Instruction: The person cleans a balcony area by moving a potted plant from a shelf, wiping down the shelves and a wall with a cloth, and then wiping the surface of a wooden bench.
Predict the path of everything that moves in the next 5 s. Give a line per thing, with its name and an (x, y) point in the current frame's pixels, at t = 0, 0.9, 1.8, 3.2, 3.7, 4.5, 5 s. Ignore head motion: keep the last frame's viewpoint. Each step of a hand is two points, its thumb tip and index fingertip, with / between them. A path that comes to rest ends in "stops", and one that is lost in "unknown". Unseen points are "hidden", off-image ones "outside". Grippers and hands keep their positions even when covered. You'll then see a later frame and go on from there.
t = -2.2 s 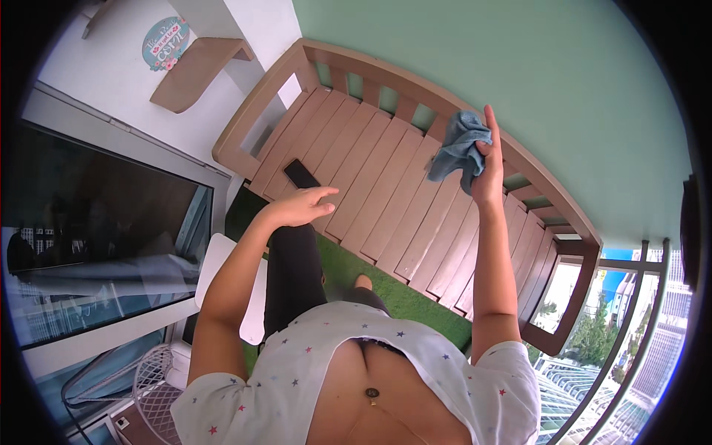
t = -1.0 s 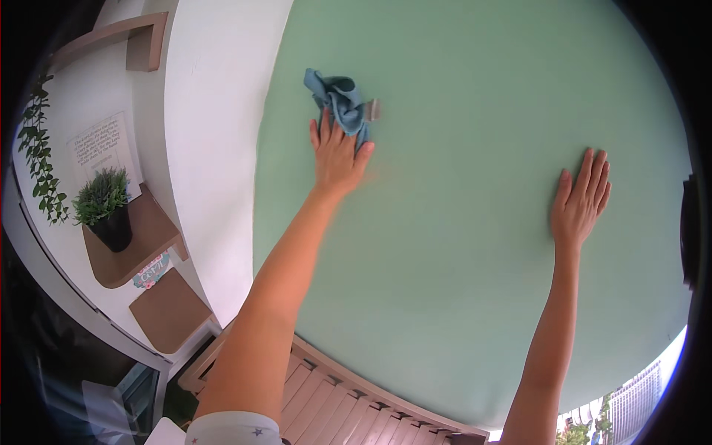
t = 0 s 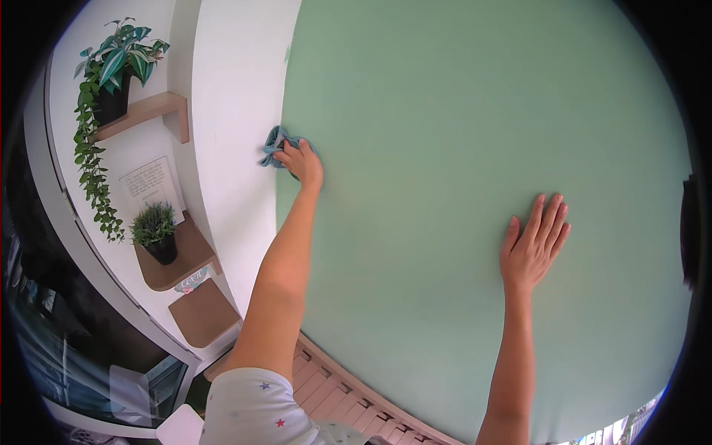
blue cleaning cloth: (283, 149) (348, 5) (555, 22) hidden (506, 261) (598, 242) (644, 325)
left hand: (303, 135)/(283, 134) (379, 27)/(370, 8) (550, 49)/(558, 26) unknown
right hand: (522, 215)/(545, 193) (519, 219)/(542, 197) (520, 229)/(538, 204) (509, 231)/(539, 211) (516, 264)/(538, 253) (575, 222)/(598, 223) (657, 282)/(667, 306)

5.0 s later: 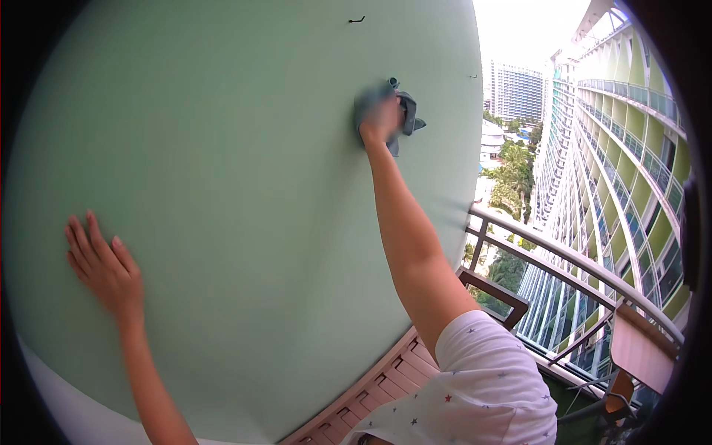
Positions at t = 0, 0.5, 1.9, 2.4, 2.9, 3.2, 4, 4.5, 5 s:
blue cleaning cloth: (387, 116) (309, 72) (368, 179) (351, 115) (440, 105) (445, 75) (469, 208) (426, 104) (442, 281)
left hand: (107, 238)/(86, 211) (83, 254)/(64, 225) (278, 203)/(261, 169) (277, 221)/(262, 192) (288, 218)/(272, 189) (278, 214)/(261, 180) (243, 222)/(202, 182) (254, 211)/(227, 167) (248, 221)/(210, 184)
right hand: (357, 88)/(389, 83) (287, 81)/(290, 50) (359, 191)/(354, 169) (346, 134)/(334, 113) (431, 89)/(437, 88) (433, 68)/(438, 58) (466, 198)/(465, 201) (413, 109)/(424, 84) (448, 268)/(443, 277)

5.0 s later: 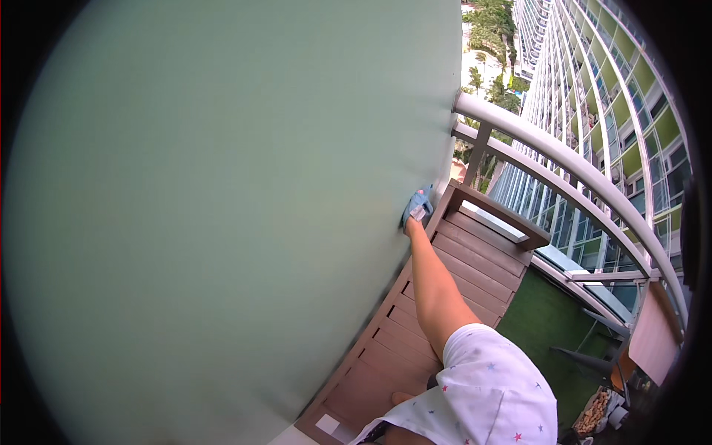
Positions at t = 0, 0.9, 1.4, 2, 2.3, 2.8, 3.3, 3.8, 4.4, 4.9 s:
blue cleaning cloth: (417, 208) (386, 246) (278, 378) (354, 298) (357, 301) (175, 253) (289, 338) (286, 373) (248, 405) outside
left hand: outside outside outside outside outside outside outside (337, 436)/(330, 428) (346, 439)/(336, 433) (326, 438)/(319, 432)
right hand: (424, 192)/(419, 198) (375, 246)/(386, 221) (273, 390)/(264, 375) (343, 310)/(341, 296) (345, 306)/(344, 293) (150, 268)/(133, 175) (291, 345)/(275, 332) (295, 372)/(282, 375) (261, 403)/(246, 410) unknown

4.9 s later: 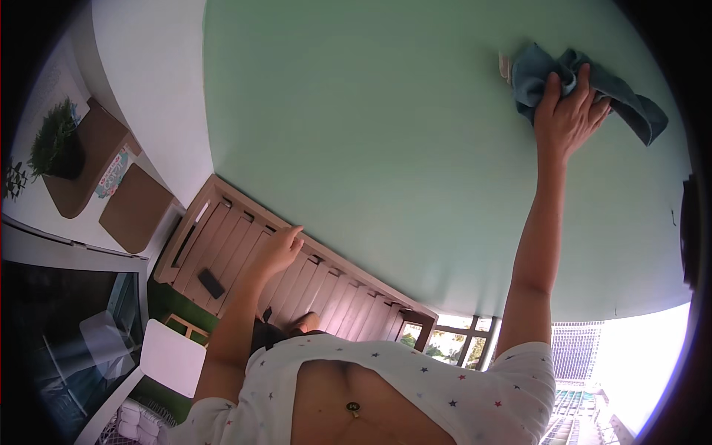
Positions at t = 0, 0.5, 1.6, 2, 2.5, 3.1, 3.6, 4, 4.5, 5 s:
blue cleaning cloth: (573, 89) (360, 165) outside (273, 154) (257, 146) (230, 103) (225, 104) (225, 170) (215, 84) (270, 100)
left hand: (302, 241)/(300, 228) (283, 267)/(283, 254) (282, 238)/(282, 229) (237, 224)/(235, 216) (190, 223)/(179, 222) stops
right hand: (555, 76)/(581, 62) (371, 174)/(365, 164) outside (281, 159)/(273, 151) (258, 157)/(248, 146) (226, 110)/(218, 95) (226, 113)/(224, 101) (231, 170)/(226, 163) (213, 91)/(208, 75) (273, 98)/(267, 85)

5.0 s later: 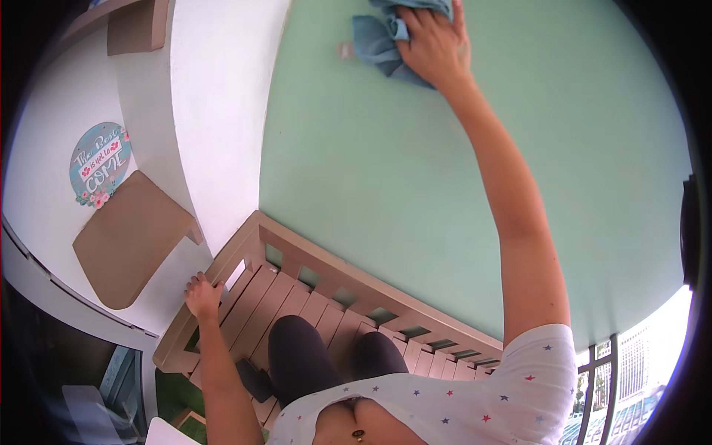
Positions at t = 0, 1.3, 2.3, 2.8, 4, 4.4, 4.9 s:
blue cleaning cloth: (398, 36) (364, 235) (544, 286) (455, 236) (580, 278) (584, 323) (468, 292)
left hand: (219, 286)/(204, 283) (213, 284)/(196, 277) (197, 285)/(185, 267) (328, 269)/(329, 249) (428, 194)/(416, 142) (425, 195)/(414, 139) (423, 190)/(412, 132)
right hand: (403, 34)/(401, 8) (359, 245)/(367, 225) (537, 276)/(559, 272) (449, 240)/(452, 228) (579, 261)/(592, 269) (587, 311)/(593, 313) (465, 287)/(480, 281)

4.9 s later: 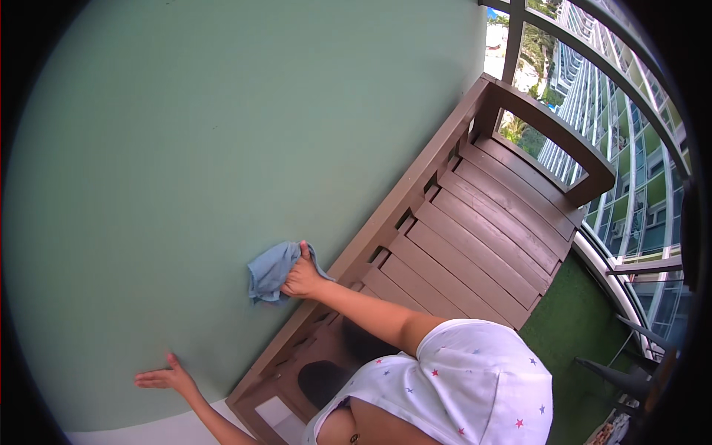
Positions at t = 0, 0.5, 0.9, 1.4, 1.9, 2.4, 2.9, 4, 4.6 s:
blue cleaning cloth: (280, 271) (333, 243) (388, 139) (313, 271) (304, 274) (258, 403) (265, 372) (196, 376) (225, 383)
right hand: (275, 273)/(267, 251) (303, 219)/(303, 205) (352, 155)/(351, 142) (322, 275)/(314, 280) (330, 245)/(297, 246) (227, 387)/(233, 362) (234, 354)/(243, 360) (149, 372)/(122, 335) (143, 307)/(110, 287)

